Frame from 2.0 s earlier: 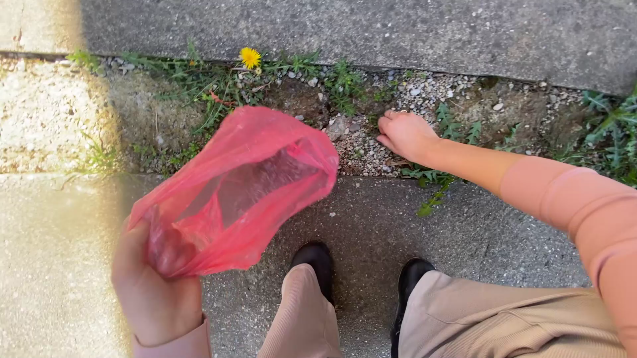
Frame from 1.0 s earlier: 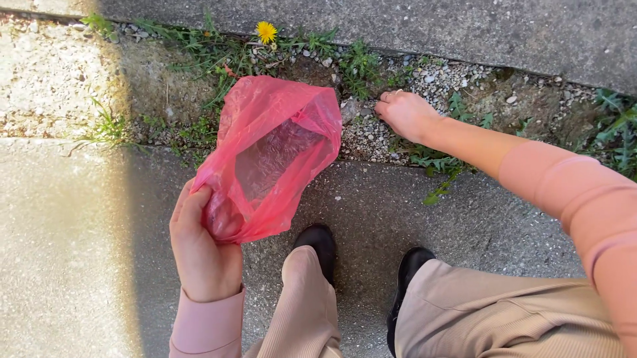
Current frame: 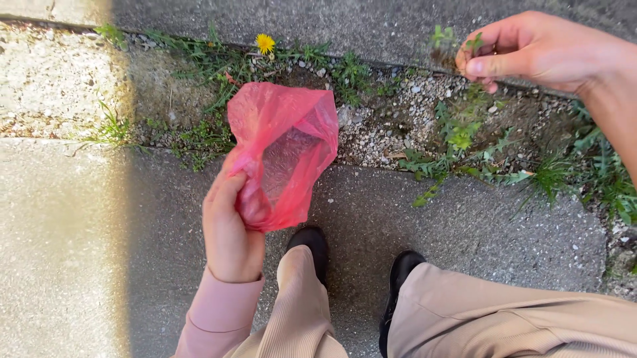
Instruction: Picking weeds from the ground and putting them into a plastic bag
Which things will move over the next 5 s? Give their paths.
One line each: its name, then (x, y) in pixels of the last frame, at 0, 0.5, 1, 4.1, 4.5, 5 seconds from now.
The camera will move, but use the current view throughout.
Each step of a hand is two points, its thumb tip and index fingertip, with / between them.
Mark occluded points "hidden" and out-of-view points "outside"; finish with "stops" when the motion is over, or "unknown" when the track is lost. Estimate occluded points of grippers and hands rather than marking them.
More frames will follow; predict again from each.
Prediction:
pink plastic bag: (283, 154) (348, 153) (329, 148) (320, 158) (320, 167) (323, 170)
small light-green weed: (460, 46) (400, 87) hidden hidden hidden hidden
small green sprig: (388, 87) hidden hidden hidden (415, 71) (444, 75)
left hand: (244, 177)/(242, 151) (260, 144)/(276, 132) (245, 159)/(257, 160) (253, 160)/(262, 167) (255, 173)/(256, 180) (259, 172)/(266, 170)
right hand: (469, 73)/(468, 77) (378, 118)/(375, 122) (372, 199)/(365, 179) unknown

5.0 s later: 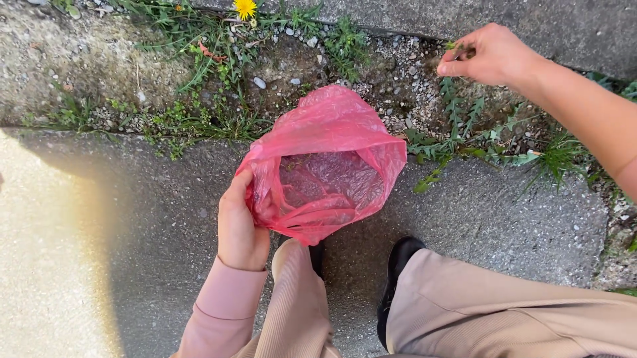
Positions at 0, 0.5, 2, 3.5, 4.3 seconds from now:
pink plastic bag: (324, 165) (318, 161) (318, 151) (314, 158) (318, 159)
small green sprig: (457, 49) (413, 111) hidden hidden hidden
bushy feathery weed: (344, 52) (344, 52) (347, 53) (319, 44) (319, 51)
left hand: (252, 170)/(259, 166) (248, 161)/(254, 166) (242, 155)/(251, 154) (236, 164)/(245, 152) (240, 170)/(250, 167)
right hand: (438, 71)/(444, 68) (394, 152)/(384, 152) (352, 57)/(353, 45) (323, 57)/(332, 56) (317, 58)/(335, 39)

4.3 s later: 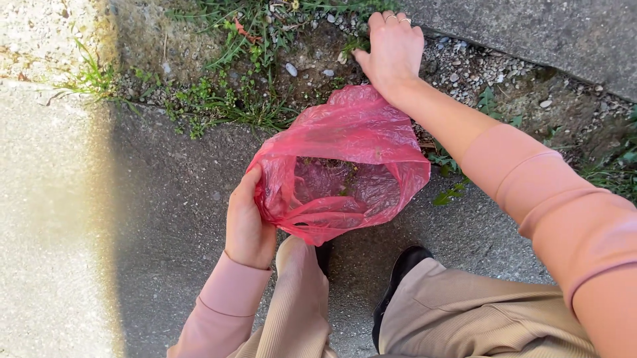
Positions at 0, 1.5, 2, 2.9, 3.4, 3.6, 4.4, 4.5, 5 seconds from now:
bushy feathery weed: (356, 45) (454, 170) (342, 165) (335, 153) (334, 156) (333, 158) (341, 166) (344, 167) (359, 172)
small dark-green weed tuft: hidden (399, 30) (399, 30) (399, 41) (404, 37) (410, 35) (423, 178) (360, 165) hidden
left hand: (259, 168)/(269, 165) (272, 159)/(283, 161) (259, 157)/(272, 157) (259, 160)/(267, 156) (256, 161)/(264, 159) (254, 162)/(262, 158) (263, 150)/(273, 156) (265, 147)/(278, 152) (258, 145)/(269, 139)
right hand: (353, 52)/(376, 33) (413, 179)/(400, 170) (371, 162)/(359, 151) (406, 56)/(397, 30) (399, 39)/(409, 34) (403, 38)/(405, 31) (392, 155)/(387, 155) (370, 173)/(359, 155) (500, 128)/(495, 119)

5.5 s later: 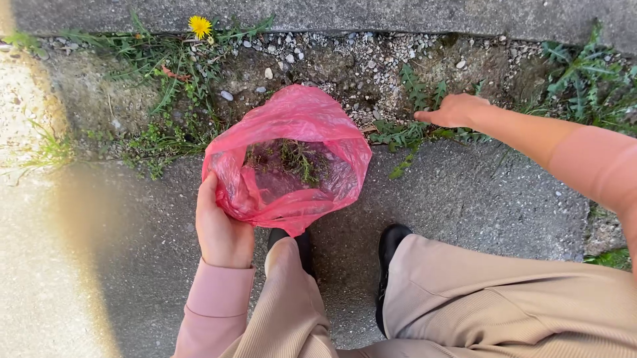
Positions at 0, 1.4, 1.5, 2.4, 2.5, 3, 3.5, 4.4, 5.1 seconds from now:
pink plastic bag: (289, 161) (291, 160) (291, 160) (290, 158) (290, 157) (313, 158) (260, 162) (247, 158) (269, 159)
large weed with long jagged leaves: (420, 129) (428, 138) (428, 139) (427, 122) (427, 120) outside (256, 223) (287, 163) (290, 165)
left hand: (212, 172)/(223, 163) (217, 173)/(228, 166) (217, 172)/(228, 165) (219, 169)/(229, 165) (220, 168)/(231, 164) (261, 162)/(261, 148) (190, 150)/(200, 134) (144, 164)/(158, 155) (191, 163)/(203, 153)
right hand: (417, 116)/(444, 123) (424, 144)/(432, 136) (426, 145)/(436, 135) (433, 137)/(448, 140) (432, 137)/(448, 142) (580, 47)/(597, 78) (366, 151)/(334, 154) (351, 113)/(336, 120) (418, 133)/(423, 130)

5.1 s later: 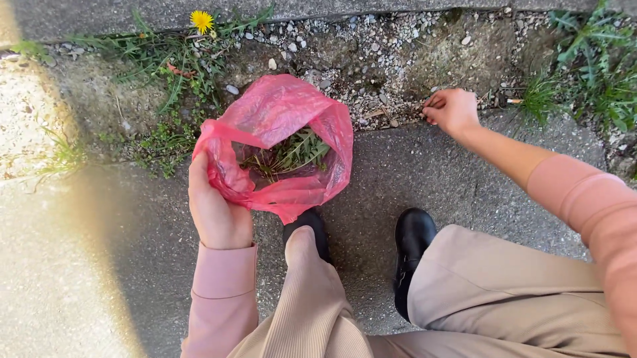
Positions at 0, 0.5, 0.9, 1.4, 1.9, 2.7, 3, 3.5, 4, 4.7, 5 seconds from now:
pink plastic bag: (277, 149) (276, 149) (276, 149) (274, 150) (273, 152) (275, 150) (272, 149) (252, 148) (158, 244) (163, 239) (163, 241)
large weed with long jagged leaves: (299, 151) (298, 151) (298, 151) (296, 151) (294, 154) (294, 153) (293, 151) (234, 189) (175, 228) (189, 234) (183, 238)
small root scraps: hidden (425, 115) (426, 112) (427, 106) (411, 67) (421, 115) (412, 95) (244, 174) hidden hidden hidden
left hand: (203, 157)/(213, 147) (203, 156)/(214, 148) (200, 158)/(211, 148) (199, 157)/(204, 148) (197, 162)/(203, 153) (199, 158)/(212, 148) (199, 160)/(202, 145) (174, 179)/(186, 165) (84, 302)/(84, 292) (109, 286)/(111, 272) (112, 282)/(114, 271)
right hand: (422, 116)/(426, 113) (422, 123)/(428, 118) (426, 118)/(429, 117) (426, 107)/(422, 105) (417, 75)/(409, 76) (420, 118)/(423, 119) (413, 95)/(411, 94) (244, 198)/(244, 200) (181, 223)/(190, 210) (137, 68)/(99, 27) (145, 72)/(137, 66)

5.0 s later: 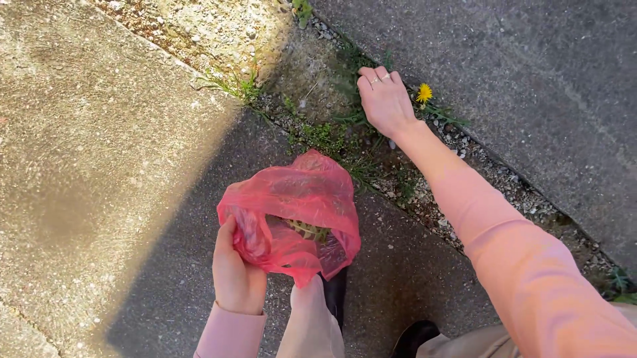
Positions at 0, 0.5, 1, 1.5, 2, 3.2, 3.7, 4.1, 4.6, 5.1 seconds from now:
pink plastic bag: (291, 219) (299, 216) (299, 216) (297, 216) (298, 217) (301, 209) (282, 201) (292, 202) stops
large weed with long jagged leaves: (308, 230) (310, 226) (307, 224) (304, 226) (302, 228) (305, 218) (302, 198) (305, 208) stops
leafy weed with reddish stem: (387, 95) (387, 95) (387, 95) (386, 101) (391, 97) (398, 186) hidden hidden hidden hidden
left hand: (234, 219)/(240, 211) (247, 211)/(253, 207) (249, 212)/(257, 210) (250, 212)/(258, 210) (252, 213)/(260, 211) (256, 196)/(266, 196) (226, 206)/(231, 201) (236, 201)/(240, 192) (242, 198)/(248, 189) (246, 199)/(252, 193)
right hand: (365, 90)/(364, 82) (366, 105)/(369, 93) (380, 114)/(399, 88) (376, 108)/(404, 98) (388, 108)/(408, 101) (392, 169)/(388, 182) (319, 191)/(315, 179) (431, 111)/(428, 79) (410, 105)/(417, 101) (376, 73)/(400, 89)

